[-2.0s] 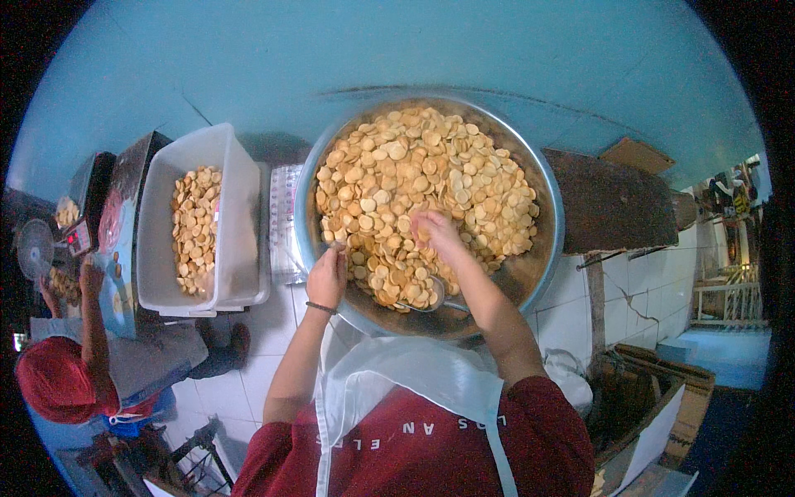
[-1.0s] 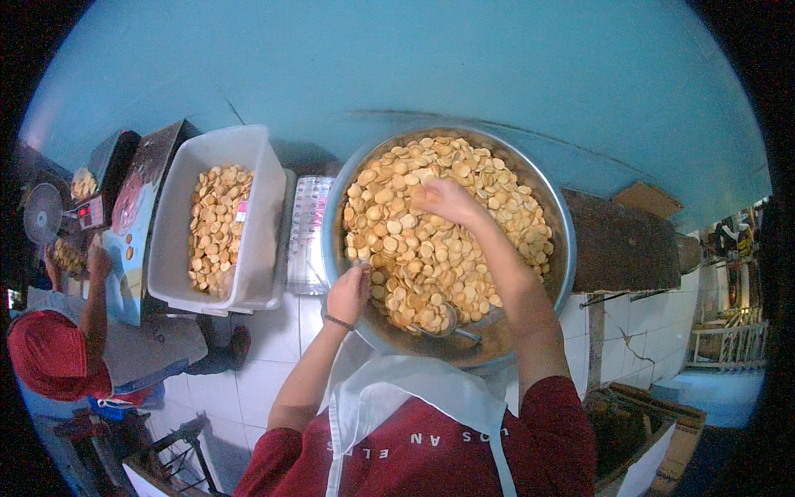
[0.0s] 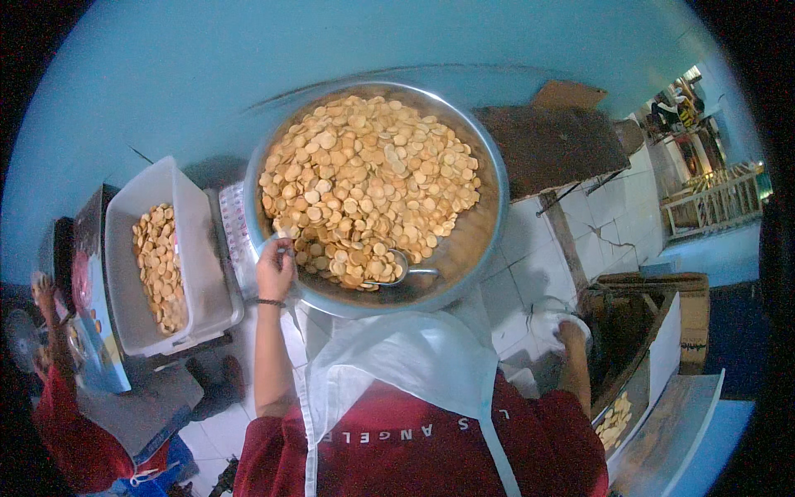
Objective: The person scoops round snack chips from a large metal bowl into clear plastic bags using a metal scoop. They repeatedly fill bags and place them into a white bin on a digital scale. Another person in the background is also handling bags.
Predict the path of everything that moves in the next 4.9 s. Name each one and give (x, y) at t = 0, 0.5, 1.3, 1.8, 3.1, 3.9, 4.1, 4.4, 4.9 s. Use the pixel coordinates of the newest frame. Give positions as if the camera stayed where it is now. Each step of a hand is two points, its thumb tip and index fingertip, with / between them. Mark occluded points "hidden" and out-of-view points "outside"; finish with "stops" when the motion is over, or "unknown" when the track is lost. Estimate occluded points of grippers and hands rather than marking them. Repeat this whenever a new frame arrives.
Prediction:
metal scoop: (390, 267) (390, 267) (390, 267) (390, 267) (377, 230) (413, 173) (410, 187) (429, 225) (370, 261)
clear plastic bag: (281, 263) (250, 272) (248, 268) (247, 263) (282, 256) (350, 207) (316, 205) (238, 233) (220, 262)
left hand: (286, 257)/(287, 242) (244, 298)/(238, 276) (244, 294)/(224, 270) (240, 270)/(212, 249) (265, 248)/(275, 223) (336, 214)/(334, 170) (281, 224)/(278, 176) (203, 270)/(188, 213) (171, 298)/(147, 252)
right hand: (555, 329)/(561, 325) (453, 212)/(454, 213) (447, 218)/(449, 219) (543, 279)/(552, 273) (413, 222)/(407, 221) (459, 143)/(460, 137) (461, 174)/(463, 162) (459, 221)/(452, 206) (397, 269)/(381, 242)

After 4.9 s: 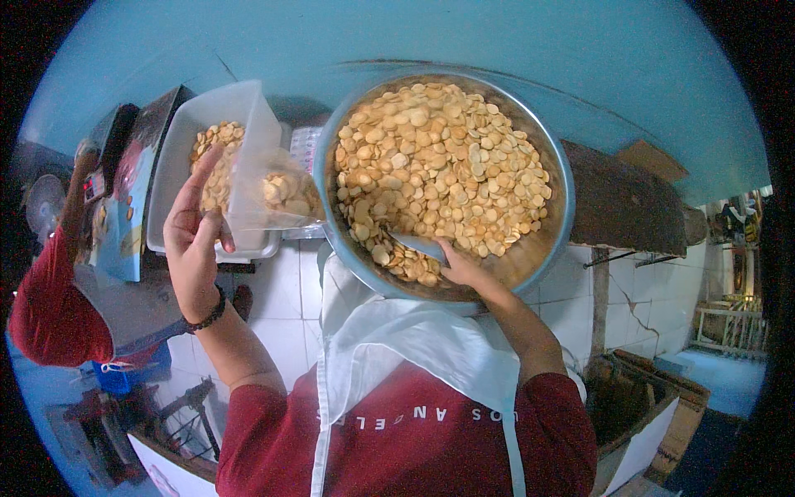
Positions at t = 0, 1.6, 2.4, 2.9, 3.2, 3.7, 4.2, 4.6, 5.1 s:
metal scoop: (417, 246) (471, 158) (443, 251) (453, 241) (440, 239) (434, 242) (417, 251) (435, 207) (476, 192)
clear plastic bag: (277, 193) (294, 154) (209, 222) (209, 222) (209, 222) hidden hidden hidden hidden
clear plastic bag: hidden hidden hidden (306, 197) (305, 206) (265, 215) (288, 209) (362, 211) (413, 209)
left hand: (217, 208)/(210, 157) (229, 168)/(230, 128) (298, 229)/(301, 218) (312, 232)/(313, 227) (296, 217)/(296, 212) (245, 187)/(242, 186) (276, 191)/(282, 177) (353, 199)/(369, 174) (412, 203)/(425, 166)
right hand: (440, 264)/(435, 233) (525, 164)/(529, 149) (474, 265)/(469, 234) (480, 267)/(479, 234) (468, 268)/(465, 234) (457, 262)/(456, 233) (445, 267)/(438, 249) (478, 210)/(471, 202) (512, 168)/(511, 164)

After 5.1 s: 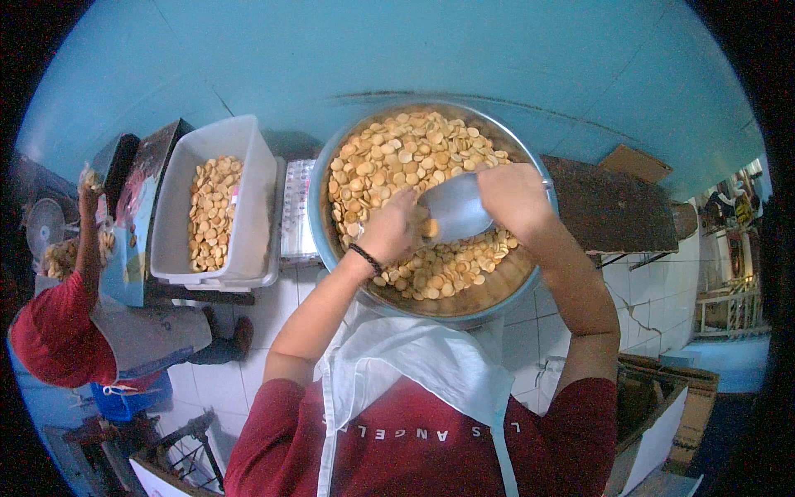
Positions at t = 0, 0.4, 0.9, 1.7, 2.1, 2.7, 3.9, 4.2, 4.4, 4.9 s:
metal scoop: (457, 207) (487, 251) (409, 272) (443, 216) (421, 208) (448, 261) (423, 271) stops
clear plastic bag: (404, 232) (354, 202) (282, 215) (349, 228) (380, 232) (204, 206) (209, 244) stops
round snack chip: hidden hidden hidden hidden hidden hidden hidden hidden (317, 222) (413, 260)
left hand: (401, 225)/(411, 190) (310, 209)/(322, 167) (240, 221)/(241, 175) (319, 244)/(333, 209) (361, 238)/(367, 193) (188, 229)/(193, 225) (317, 262)/(316, 254) (312, 258)/(310, 256) (311, 257)/(308, 253) (275, 222)/(275, 221)
right hand: (490, 183)/(490, 180) (509, 231)/(512, 225) (436, 270)/(438, 263) (494, 207)/(492, 200) (467, 181)/(471, 172) (476, 254)/(478, 244) (407, 229)/(406, 224) (396, 252)/(394, 247) (329, 225)/(323, 222) (420, 259)/(418, 254)

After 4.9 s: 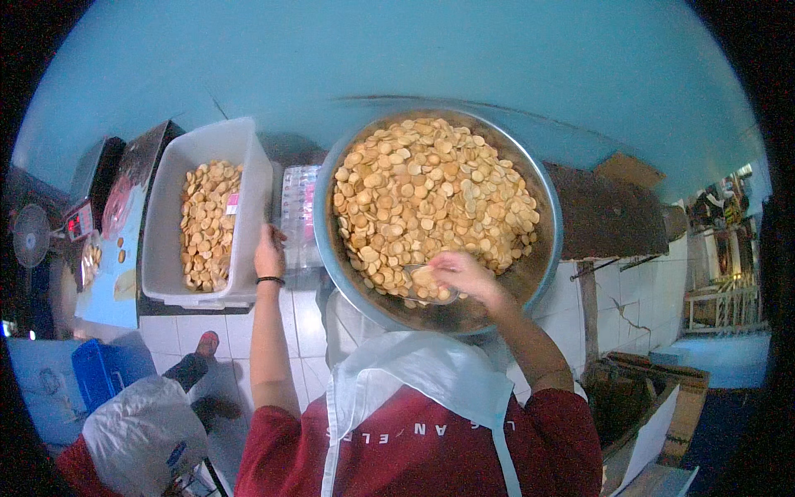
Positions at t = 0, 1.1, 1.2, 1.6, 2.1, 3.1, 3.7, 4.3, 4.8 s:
metal scoop: (431, 285) (431, 285) (431, 285) (431, 285) (431, 285) (430, 246) (412, 262) (424, 277) (464, 287)
clear plastic bag: (296, 248) (284, 234) (297, 247) (310, 252) (307, 257) (293, 280) (288, 286) (295, 280) (289, 283)
left hand: (275, 234)/(275, 233) (264, 245)/(242, 213) (275, 238)/(247, 207) (298, 216)/(283, 192) (281, 239)/(291, 230) (265, 282)/(279, 250) stops
right hand: (432, 275)/(429, 269) (510, 258)/(511, 248) (545, 278)/(546, 269) (619, 445)/(617, 448) (561, 310)/(568, 300) (461, 267)/(467, 239) (433, 286)/(435, 254) (450, 291)/(443, 263) (490, 289)/(492, 274)

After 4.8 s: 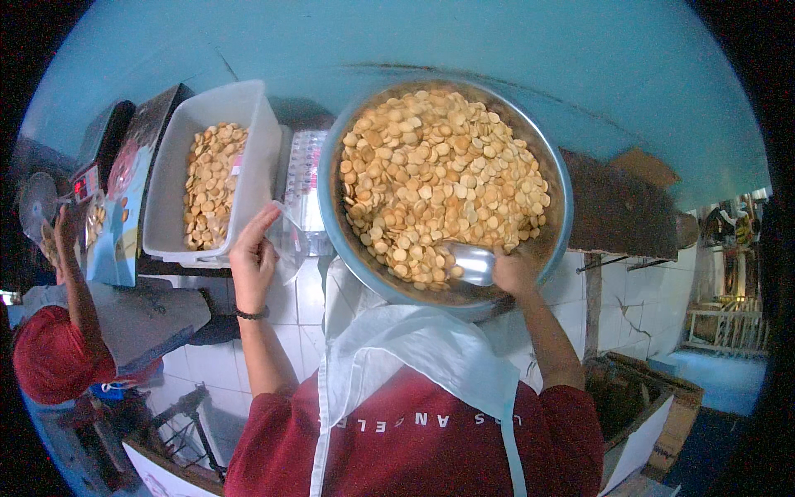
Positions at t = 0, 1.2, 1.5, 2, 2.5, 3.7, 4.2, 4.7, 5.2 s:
metal scoop: (467, 263) (444, 201) (469, 204) (483, 234) (412, 246) (458, 210) (498, 210) (469, 228) (445, 261)
clear plastic bag: (286, 242) (343, 219) (388, 212) (387, 189) (288, 215) (408, 234) (232, 171) (204, 220) (205, 226)
left hand: (259, 243)/(274, 210) (371, 198)/(383, 168) (414, 208)/(424, 171) (313, 186)/(324, 135) (227, 220)/(219, 167) (382, 229)/(394, 183) (176, 201)/(170, 164) (230, 234)/(228, 224) (306, 250)/(309, 255)
right hand: (494, 268)/(497, 253) (489, 193)/(488, 186) (502, 176)/(501, 170) (516, 233)/(517, 211) (441, 263)/(435, 238) (491, 180)/(494, 173) (541, 208)/(542, 198) (490, 250)/(492, 224) (475, 279)/(473, 246)

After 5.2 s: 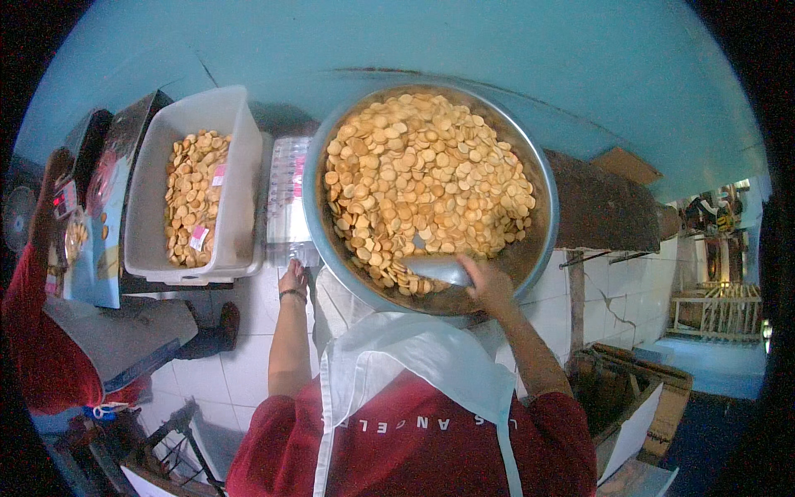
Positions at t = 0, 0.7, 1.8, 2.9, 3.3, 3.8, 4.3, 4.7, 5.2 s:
metal scoop: (435, 268) (403, 259) (454, 223) (413, 250) (389, 266) (440, 230) (446, 214) (486, 191) (497, 259)
clear plastic bag: (289, 224) (258, 231) (352, 221) (328, 199) (326, 212) (353, 216) (391, 231) (308, 167) (193, 209)
left hand: (291, 259)/(293, 264) (231, 224)/(224, 223) (396, 225)/(409, 193) (276, 210)/(283, 146) (272, 226)/(278, 161) (310, 226)/(331, 180) (378, 242)/(383, 196) (236, 175)/(238, 124) (196, 238)/(200, 237)
right hand: (464, 284)/(461, 251) (429, 278)/(425, 252) (487, 206)/(489, 202) (432, 263)/(433, 236) (416, 273)/(410, 249) (481, 233)/(477, 222) (482, 187)/(481, 176) (542, 183)/(545, 174) (515, 251)/(517, 246)

